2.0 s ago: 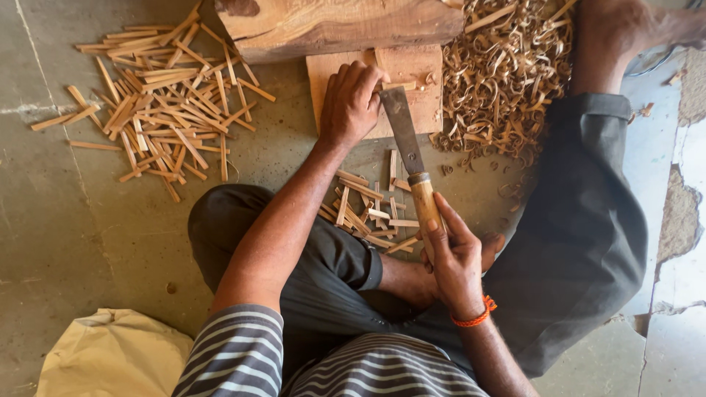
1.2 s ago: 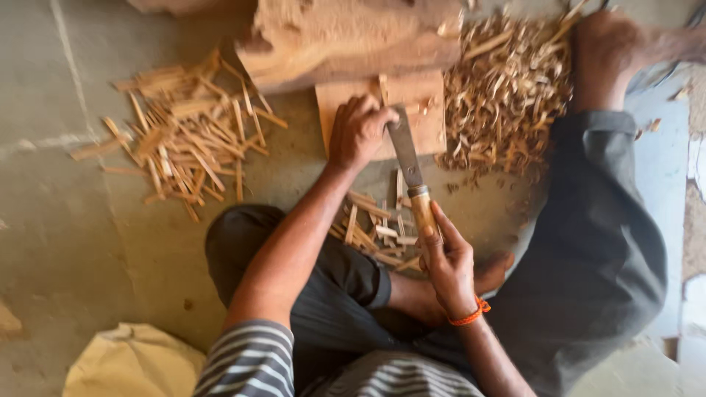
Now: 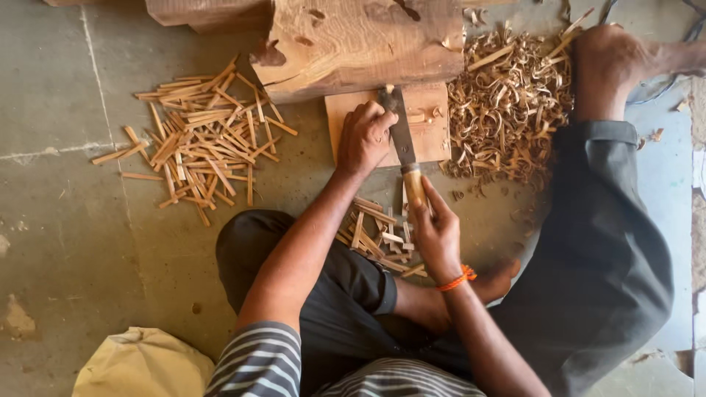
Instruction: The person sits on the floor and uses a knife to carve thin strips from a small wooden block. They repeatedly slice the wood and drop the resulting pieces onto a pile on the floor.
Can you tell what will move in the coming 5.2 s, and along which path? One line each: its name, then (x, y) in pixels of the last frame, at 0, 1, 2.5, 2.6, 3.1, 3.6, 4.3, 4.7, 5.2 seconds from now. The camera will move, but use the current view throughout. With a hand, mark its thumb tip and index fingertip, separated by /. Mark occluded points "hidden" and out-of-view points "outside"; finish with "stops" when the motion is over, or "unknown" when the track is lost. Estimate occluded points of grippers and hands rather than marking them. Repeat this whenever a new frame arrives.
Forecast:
knife with wooden handle: (409, 164) (424, 195) (413, 171) (408, 165) (436, 196) (417, 193) (403, 163) (454, 177) (418, 194)
right hand: (415, 198)/(421, 175) (432, 246)/(442, 219) (418, 213)/(429, 187) (414, 205)/(425, 179) (445, 247)/(454, 219) (422, 236)/(432, 208) (411, 199)/(420, 175) (456, 227)/(465, 199) (426, 246)/(435, 218)

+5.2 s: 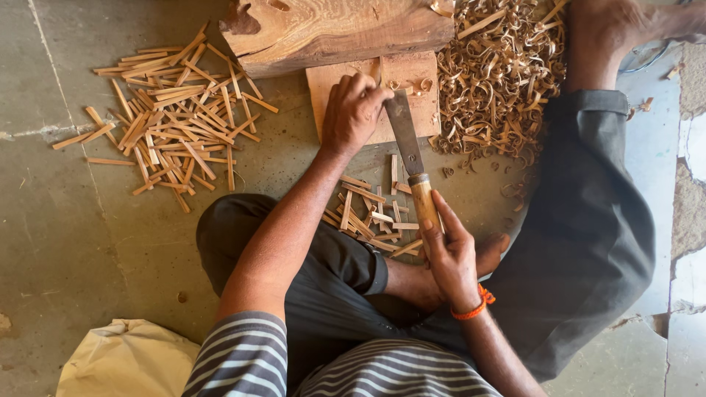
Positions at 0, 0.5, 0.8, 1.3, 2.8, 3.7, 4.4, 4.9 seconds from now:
knife with wooden handle: (416, 171) (412, 151) (406, 147) (450, 176) (465, 188) (435, 175) (440, 168) (442, 172)
thin wooden strip: (382, 73) (377, 71) (380, 69) (337, 62) hidden hidden hidden hidden
thin wooden strip: hidden hidden hidden hidden hidden hidden (355, 170) (393, 168)
left hand: (384, 95)/(388, 92) (381, 96)/(389, 92) (385, 100)/(389, 88) (334, 76)/(334, 74) (417, 81)/(419, 82) (399, 81)/(388, 68) (359, 163)/(360, 158) (398, 149)/(393, 150)
right hand: (426, 224)/(435, 196) (417, 199)/(427, 170) (410, 187)/(421, 162) (457, 223)/(462, 196) (463, 232)/(467, 208) (437, 219)/(442, 196) (453, 208)/(446, 191) (455, 210)/(447, 193)

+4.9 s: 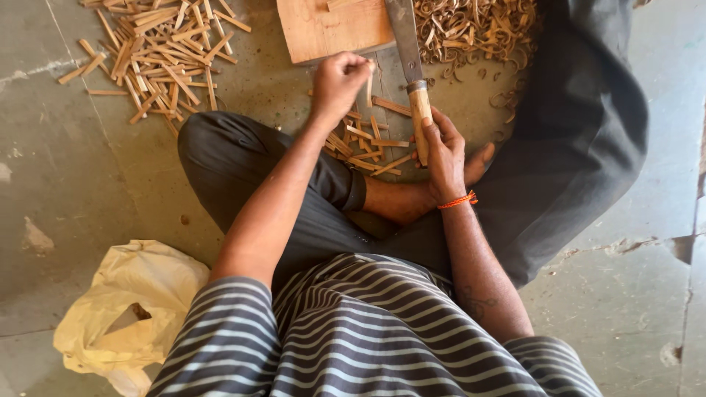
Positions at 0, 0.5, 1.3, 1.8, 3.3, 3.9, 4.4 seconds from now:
thin wooden strip: (370, 85) outside hidden hidden hidden hidden hidden
thin wooden strip: hidden hidden hidden hidden outside (350, 1) outside
left hand: (371, 62)/(368, 65) outside unknown

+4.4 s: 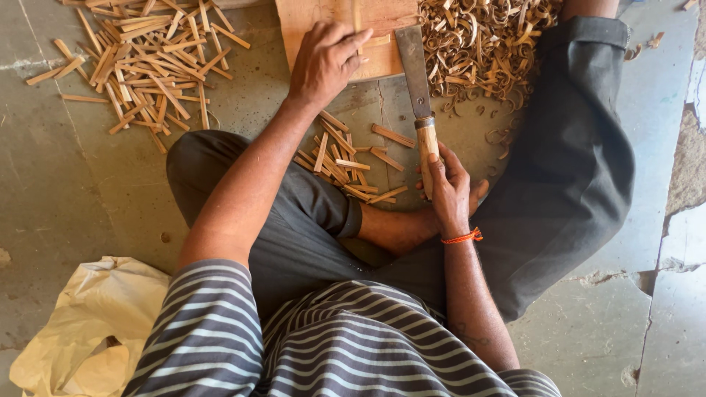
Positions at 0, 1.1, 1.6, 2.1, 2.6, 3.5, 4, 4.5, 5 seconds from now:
knife with wooden handle: (422, 116) (394, 123) (397, 121) (381, 105) (459, 76) (398, 118) (419, 74) (414, 124) (406, 120)
thin wooden strip: (357, 20) (363, 5) outside (359, 8) (365, 8) stops
left hand: (367, 59)/(367, 30) (366, 42)/(361, 8) (368, 40)/(369, 17) (366, 34)/(370, 27) (377, 50)/(368, 13) (372, 39)/(376, 31) (379, 46)/(374, 12) (380, 49)/(374, 28) (373, 43)/(373, 23)
right hand: (436, 156)/(435, 141) (400, 171)/(414, 144) (402, 172)/(416, 145) (387, 135)/(398, 105) (443, 133)/(453, 107) (401, 163)/(415, 137) (424, 125)/(432, 100) (421, 175)/(434, 147) (414, 171)/(427, 145)

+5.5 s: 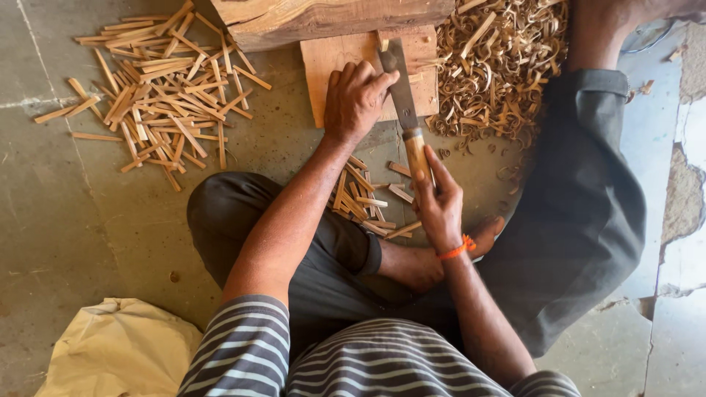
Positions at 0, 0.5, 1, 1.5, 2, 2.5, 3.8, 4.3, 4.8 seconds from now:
knife with wooden handle: (409, 127) (424, 125) (438, 174) (423, 175) (408, 134) (405, 124) (434, 169) stops
thin wooden strip: (382, 53) (382, 52) (388, 64) (391, 64) (384, 72) (381, 57) hidden hidden hidden
left hand: (388, 90)/(393, 81) (391, 95)/(393, 69) (397, 99)/(393, 80) (390, 92)/(397, 93) (388, 97)/(398, 91) (388, 93)/(399, 84) (179, 103)/(198, 105) (386, 47)/(389, 42) (429, 73)/(412, 82)
right hand: (420, 183)/(430, 157) (429, 180)/(433, 154) (445, 229)/(456, 198) (428, 221)/(440, 194) (414, 179)/(422, 154) (414, 171)/(422, 146) (441, 210)/(445, 186) (436, 211)/(443, 185) (458, 208)/(458, 192)

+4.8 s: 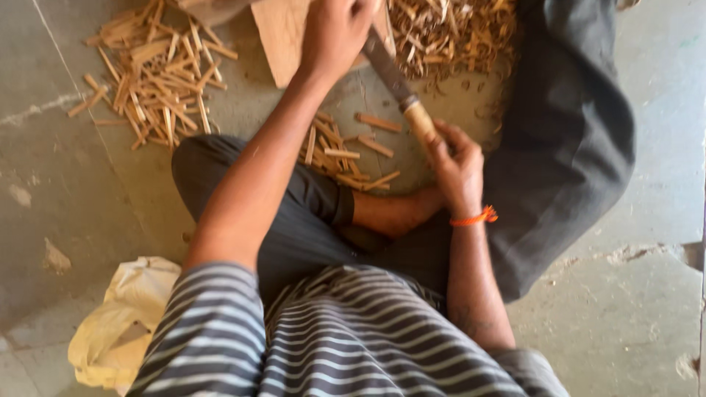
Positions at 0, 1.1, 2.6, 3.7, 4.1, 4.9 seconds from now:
knife with wooden handle: (405, 98) (408, 92) (385, 97) (362, 51) (404, 79) (365, 51)
thin wooden strip: hidden (315, 94) outside outside outside outside
left hand: (376, 0)/(364, 14) (308, 85)/(307, 62) (350, 28)/(344, 3) (350, 27)/(355, 14) (364, 32)/(356, 15) (355, 28)/(359, 22)
right hand: (431, 139)/(433, 125) (431, 126)/(434, 115) (399, 144)/(412, 116) (374, 99)/(386, 76) (407, 133)/(425, 104) (380, 101)/(386, 72)

